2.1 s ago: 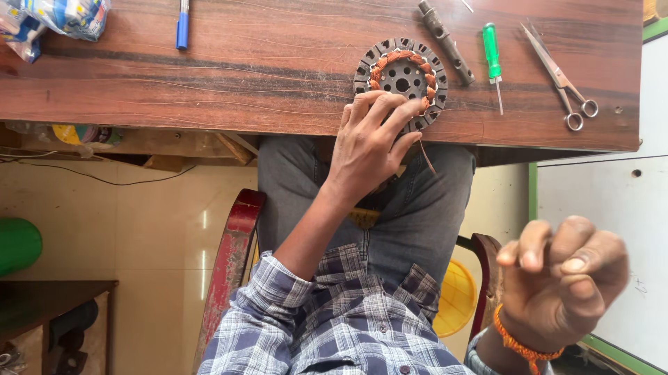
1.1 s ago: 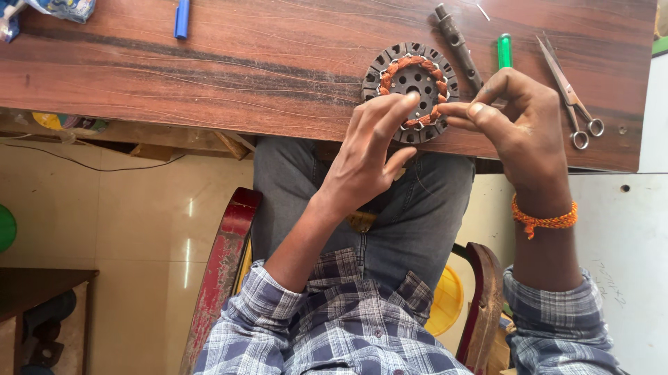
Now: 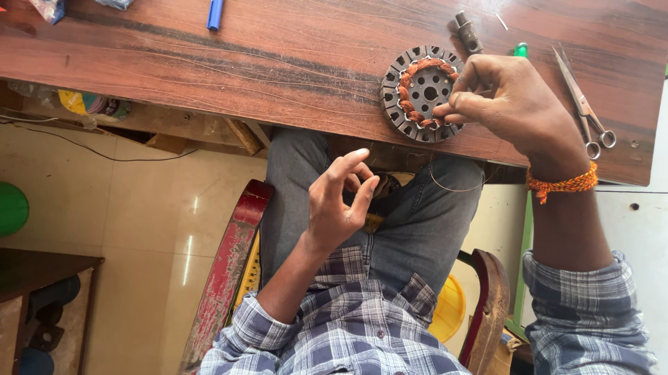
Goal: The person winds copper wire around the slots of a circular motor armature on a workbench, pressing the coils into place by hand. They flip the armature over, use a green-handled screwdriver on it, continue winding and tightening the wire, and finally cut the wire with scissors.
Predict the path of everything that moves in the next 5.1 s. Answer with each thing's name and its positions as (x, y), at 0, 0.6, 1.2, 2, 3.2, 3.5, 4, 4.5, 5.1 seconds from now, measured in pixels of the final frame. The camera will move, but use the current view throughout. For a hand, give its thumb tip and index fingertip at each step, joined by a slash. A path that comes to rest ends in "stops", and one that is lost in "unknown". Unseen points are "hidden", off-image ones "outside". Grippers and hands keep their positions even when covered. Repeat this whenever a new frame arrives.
round motor armature with copper coils: (427, 94) (431, 89) (432, 87) (402, 81) (439, 93) (437, 93) (430, 91) (434, 90) (447, 83)
thin copper wire strand: (451, 190) (470, 173) (433, 164) (383, 160) (389, 184) (385, 171) (392, 161) (404, 159) (412, 168)
left hand: (378, 176)/(364, 147) (403, 148)/(453, 54) (403, 135)/(394, 46) (380, 74)/(315, 0) (425, 89)/outside (424, 89)/outside (417, 87)/outside (425, 86)/outside (435, 82)/(377, 6)
right hand: (453, 96)/(454, 97) (572, 64)/(569, 79) (502, 73)/(503, 70) (483, 113)/(484, 112) (464, 110)/(461, 114) (460, 111)/(460, 113) (460, 115)/(457, 116) (454, 123)/(444, 122) (418, 128)/(453, 100)

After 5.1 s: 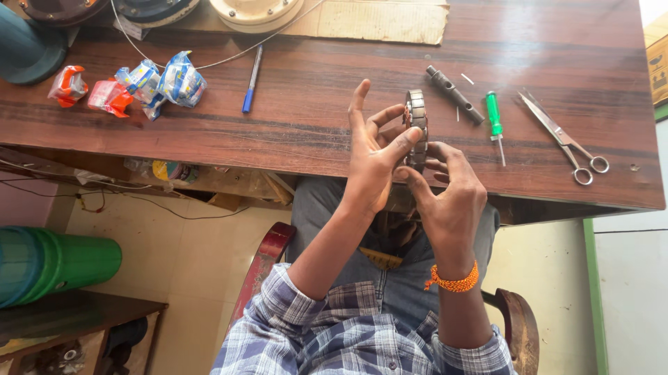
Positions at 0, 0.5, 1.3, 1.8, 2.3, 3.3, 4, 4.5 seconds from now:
round motor armature with copper coils: (416, 131) (427, 129) (423, 130) (397, 143) (388, 128) (396, 108) (404, 114) (402, 115)
thin copper wire strand: (405, 203) (411, 209) (376, 160) hidden hidden hidden hidden hidden
left hand: (412, 132)/(365, 83) (416, 146)/(419, 137) (267, 177)/(267, 179) (307, 242)/(303, 238) (398, 143)/(412, 88) (398, 119)/(387, 88) (408, 123)/(405, 94) (410, 125)/(408, 95)
right hand: (402, 168)/(429, 144) (410, 163)/(437, 148) (434, 155)/(448, 137) (412, 168)/(419, 142) (414, 133)/(418, 110) (424, 120)/(420, 119) (421, 103)/(430, 91) (420, 100)/(429, 94)

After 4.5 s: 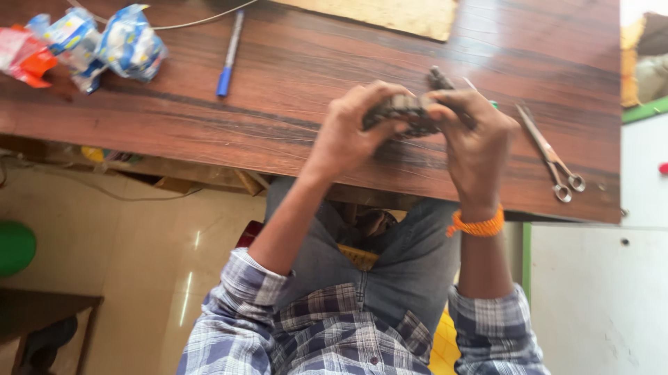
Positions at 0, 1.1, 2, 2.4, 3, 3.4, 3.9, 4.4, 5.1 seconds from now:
round motor armature with copper coils: (402, 116) (420, 119) (415, 119) (417, 122) (411, 108) (393, 93) (398, 91) (381, 86) (371, 87)
green-handled screwdriver: (494, 105) (557, 137) (490, 102) (501, 136) (596, 141) (533, 128) (534, 148) stops
left hand: (408, 126)/(410, 94) (417, 129)/(423, 97) (422, 132)/(426, 94) (425, 135)/(430, 105) (406, 112)/(408, 76) (388, 99)/(385, 66) (397, 96)/(401, 55) (380, 87)/(371, 57) (367, 89)/(360, 64)
right hand: (428, 104)/(434, 96) (540, 143)/(549, 122) (455, 105)/(487, 94) (472, 125)/(491, 120) (585, 125)/(590, 126) (534, 120)/(539, 120) (385, 119)/(378, 117) (455, 208)/(449, 204) (448, 283)/(416, 239)

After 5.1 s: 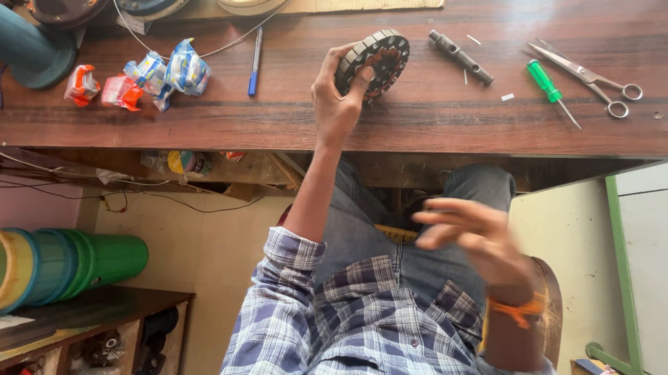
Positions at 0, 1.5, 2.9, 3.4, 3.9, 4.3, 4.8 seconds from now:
round motor armature with copper coils: (374, 67) (389, 105) stops
left hand: (370, 69)/(360, 48) (386, 117)/(338, 67) stops
right hand: (471, 239)/(438, 203) (486, 169)/(473, 163) (405, 140)/(404, 132) (414, 133)/(417, 127) (414, 139)/(419, 136) (405, 145)/(410, 139) (404, 140)/(408, 134)

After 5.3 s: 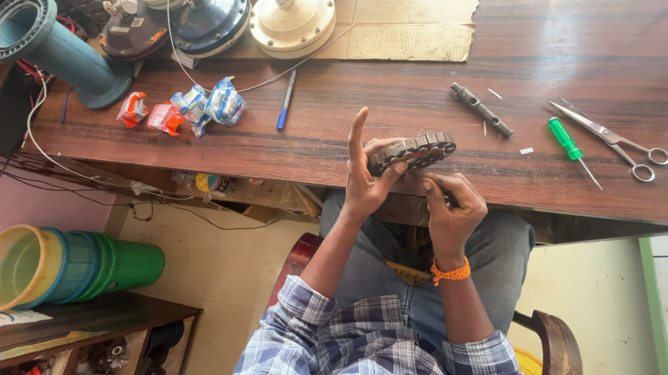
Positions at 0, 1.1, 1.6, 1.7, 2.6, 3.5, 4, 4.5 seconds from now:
round motor armature with copper coils: (411, 154) (427, 148) (423, 148) (424, 148) (421, 152) (427, 154) stops
left hand: (406, 165)/(360, 111) (420, 163)/(406, 110) (415, 169)/(428, 144) (415, 171)/(428, 141) (422, 180)/(426, 125) (427, 183)/(410, 117) (426, 188)/(422, 124) (434, 193)/(437, 132)
right hand: (424, 178)/(429, 176) (433, 160)/(433, 155) (431, 163)/(429, 157) (433, 167)/(430, 159) (444, 158)/(450, 152) (501, 35)/(492, 41) unknown

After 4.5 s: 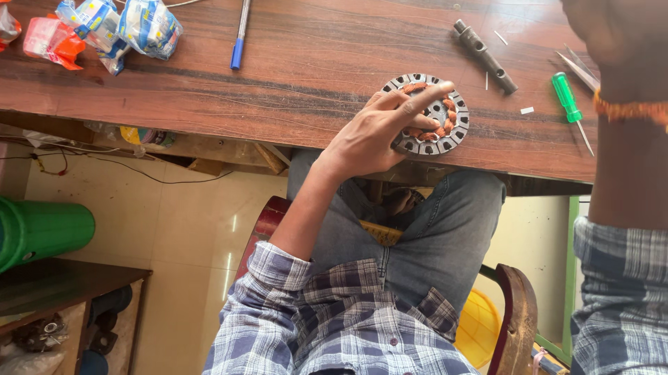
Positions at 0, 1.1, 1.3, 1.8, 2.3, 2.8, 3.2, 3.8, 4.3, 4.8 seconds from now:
round motor armature with copper coils: (424, 115) (415, 113) (413, 111) (409, 112) (407, 116) (410, 118) (410, 118) (409, 115) (408, 114) (416, 120)
thin copper wire strand: hidden (503, 59) hidden hidden hidden hidden (448, 103) hidden hidden (498, 85)
left hand: (420, 152)/(441, 82) (415, 163)/(434, 87) (409, 149)/(423, 86) (405, 140)/(406, 129) (429, 139)/(422, 122) (462, 75)/(455, 77) (419, 99)/(417, 88) (412, 143)/(409, 141) (438, 118)/(434, 110) (436, 131)/(490, 100)

